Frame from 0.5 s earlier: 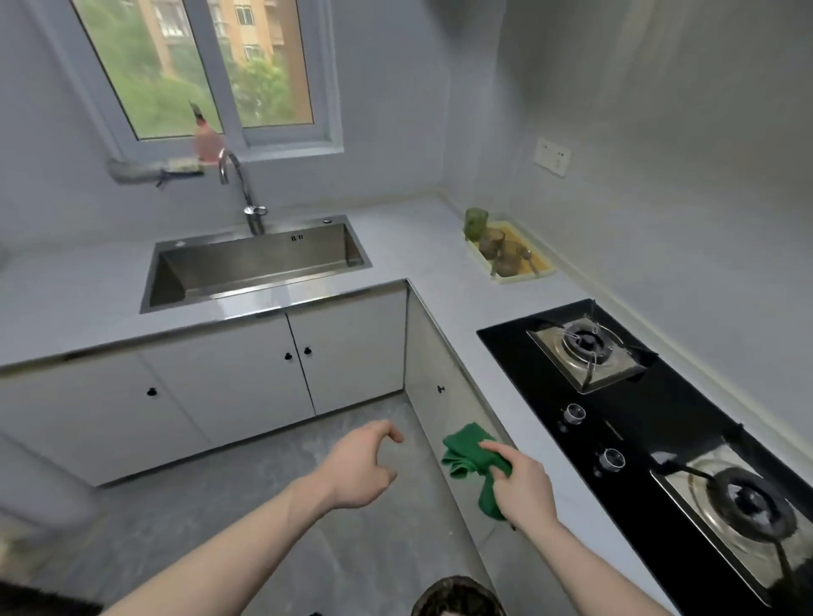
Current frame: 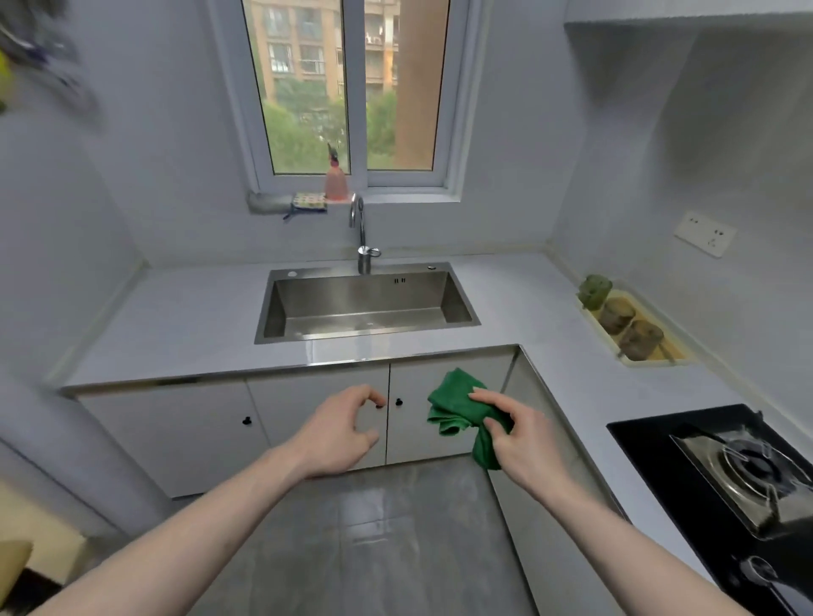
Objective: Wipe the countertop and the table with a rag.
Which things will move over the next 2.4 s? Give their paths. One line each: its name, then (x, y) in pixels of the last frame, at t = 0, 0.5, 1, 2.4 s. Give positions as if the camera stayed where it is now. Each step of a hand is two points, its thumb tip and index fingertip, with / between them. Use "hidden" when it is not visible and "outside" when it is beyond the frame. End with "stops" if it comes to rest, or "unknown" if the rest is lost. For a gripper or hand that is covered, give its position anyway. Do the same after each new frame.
green rag: (462, 409) (387, 303) (379, 241) (274, 168)
left hand: (373, 431)/(384, 402) (312, 325)/(324, 301) (327, 247)/(335, 226) (225, 170)/(229, 159)
right hand: (486, 422)/(468, 395) (407, 311)/(389, 289) (394, 246)/(380, 227) (290, 167)/(275, 163)

